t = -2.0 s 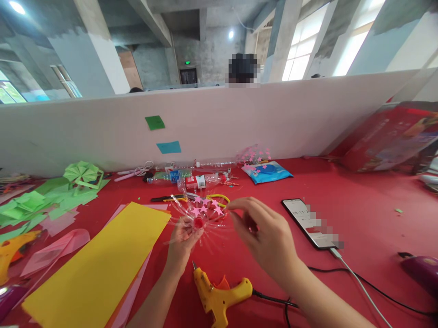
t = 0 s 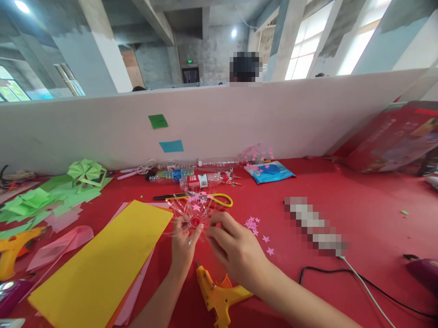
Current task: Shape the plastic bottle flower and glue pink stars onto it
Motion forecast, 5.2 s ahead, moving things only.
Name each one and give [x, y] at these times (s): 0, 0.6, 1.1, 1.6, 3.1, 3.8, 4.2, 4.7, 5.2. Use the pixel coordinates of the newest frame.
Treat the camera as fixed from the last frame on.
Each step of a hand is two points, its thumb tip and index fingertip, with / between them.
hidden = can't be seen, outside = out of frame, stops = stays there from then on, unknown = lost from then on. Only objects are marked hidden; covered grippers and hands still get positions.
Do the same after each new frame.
clear plastic bottle flower with red cap: [195, 220] [199, 222] [199, 222] [198, 222] [200, 221] [195, 219] [194, 219] [196, 220] [203, 223]
left hand: [201, 225]/[190, 220] [204, 227]/[194, 222] [204, 227]/[194, 223] [203, 228]/[194, 223] [204, 226]/[195, 222] [201, 223]/[190, 222] [200, 223]/[191, 220] [201, 224]/[190, 221] [206, 230]/[200, 223]
right hand: [214, 236]/[207, 244] [214, 230]/[206, 232] [214, 232]/[203, 230] [214, 233]/[206, 241] [221, 225]/[211, 223] [211, 234]/[213, 247] [212, 234]/[211, 242] [231, 208]/[228, 209] [221, 218]/[215, 212]

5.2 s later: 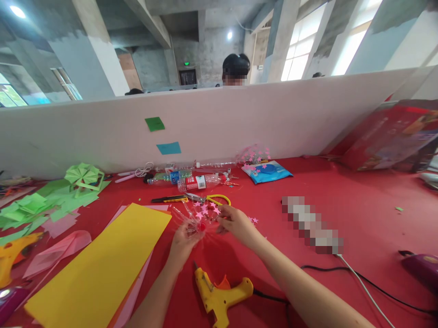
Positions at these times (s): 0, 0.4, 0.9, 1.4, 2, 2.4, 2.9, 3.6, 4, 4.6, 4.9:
yellow hot glue gun: [220, 297] [220, 297] [220, 297] [220, 297] [220, 297] [220, 297] [210, 294] [247, 272] [244, 268] stops
small pink star: hidden hidden hidden hidden hidden [231, 265] [190, 224] [204, 240] stops
left hand: [204, 232]/[198, 225] [177, 232]/[181, 218] [172, 220]/[173, 214] [186, 226]/[181, 231] [221, 258]/[225, 258] [223, 265]/[228, 272] [190, 230]/[191, 234] [202, 243]/[204, 246] [203, 244]/[205, 247] stops
right hand: [219, 219]/[213, 213] [225, 222]/[217, 216] [233, 214]/[229, 208] [260, 233]/[258, 233] [243, 239]/[245, 244] [240, 269]/[239, 274] [232, 309]/[218, 292] [238, 286]/[245, 286] [238, 281]/[247, 288] [238, 280]/[251, 287] [236, 279]/[249, 285]

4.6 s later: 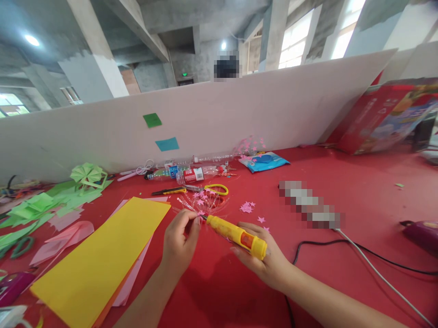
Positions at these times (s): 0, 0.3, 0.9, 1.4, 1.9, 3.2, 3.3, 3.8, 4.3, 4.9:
yellow hot glue gun: [237, 237] [236, 237] [236, 238] [234, 239] [219, 268] [222, 266] stops
left hand: [198, 219]/[200, 223] [198, 220]/[200, 223] [197, 220]/[200, 223] [189, 221]/[196, 219] [193, 217]/[198, 223] [198, 220]/[200, 215] [195, 218]/[197, 214] [201, 205]/[201, 204] [204, 214]/[205, 208] [200, 212]/[202, 212]
right hand: [229, 245]/[243, 253] [228, 245]/[242, 252] [228, 245]/[243, 253] [227, 250]/[240, 256] [236, 274]/[218, 259] [219, 197]/[221, 201] [218, 196]/[219, 199] [222, 190]/[223, 194] [221, 198]/[219, 200] [212, 204]/[212, 208]

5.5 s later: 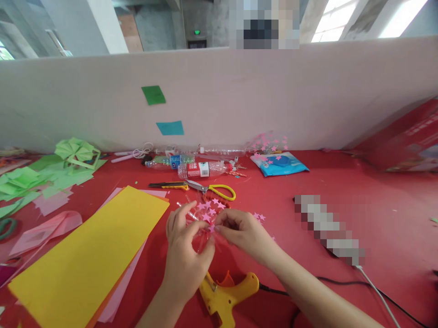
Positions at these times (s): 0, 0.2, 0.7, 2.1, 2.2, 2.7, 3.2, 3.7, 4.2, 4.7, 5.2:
small pink star: [211, 229] [211, 230] [210, 230] [211, 226] [211, 226] [210, 225] [210, 225] [210, 225] [210, 228] [203, 228] [200, 229]
left hand: [205, 235]/[209, 232] [206, 234]/[209, 234] [203, 232]/[208, 233] [205, 226]/[207, 232] [206, 226]/[207, 232] [206, 225]/[207, 230] [206, 226]/[207, 231] [205, 226]/[208, 233] [204, 225]/[207, 225] [194, 223]/[200, 226] [190, 221]/[198, 221]
right hand: [218, 229]/[217, 232] [217, 229]/[217, 233] [216, 229]/[212, 233] [218, 229]/[211, 232] [217, 230]/[210, 233] [217, 228]/[210, 230] [217, 229]/[211, 232] [216, 230]/[214, 234] [219, 229]/[216, 236] [225, 222]/[217, 221] [205, 236]/[202, 227]

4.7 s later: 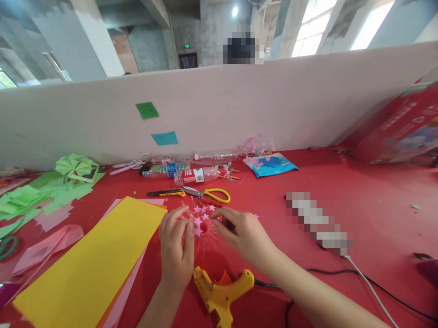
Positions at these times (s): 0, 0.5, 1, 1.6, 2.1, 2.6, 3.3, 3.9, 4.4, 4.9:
left hand: [190, 226]/[196, 228] [186, 224]/[194, 224] [187, 224]/[195, 228] [186, 223]/[191, 225] [183, 222]/[184, 223] [182, 222]/[181, 225] [185, 227]/[189, 224] [203, 262]/[212, 261] [221, 281]/[220, 297] [226, 285]/[227, 300]
right hand: [218, 223]/[211, 222] [201, 237]/[197, 230] [205, 235]/[201, 237] [208, 227]/[205, 220] [241, 196]/[236, 198] [253, 217]/[250, 218] [256, 216]/[256, 218] [259, 209]/[255, 215] [227, 274]/[230, 284] [236, 290]/[228, 298]

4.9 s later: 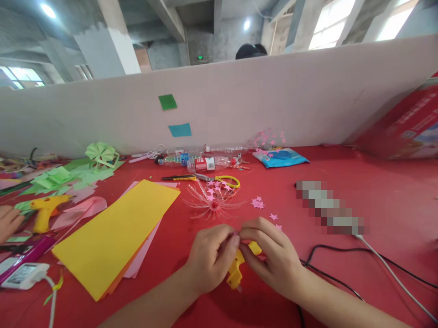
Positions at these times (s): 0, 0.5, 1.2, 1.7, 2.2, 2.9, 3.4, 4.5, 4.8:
yellow hot glue gun: [236, 265] [236, 265] [222, 262] [254, 241] [252, 241] [246, 242] [245, 242] [243, 242] [235, 247]
small pink star: [237, 234] [237, 233] [197, 194] [194, 207] [202, 211] [206, 211] [207, 210] [206, 210] [194, 209]
left hand: [236, 237]/[237, 251] [234, 234]/[234, 246] [196, 197]/[196, 208] [191, 204]/[193, 212] [199, 209]/[201, 218] [205, 214]/[205, 226] [204, 214]/[204, 225] [202, 216]/[204, 225] [191, 214]/[195, 218]
right hand: [245, 241]/[238, 244] [243, 232]/[244, 241] [249, 267]/[232, 257] [243, 243]/[243, 237] [239, 248]/[244, 247] [235, 247]/[247, 254] [234, 246]/[249, 255] [233, 247]/[248, 256] [233, 254]/[241, 257]

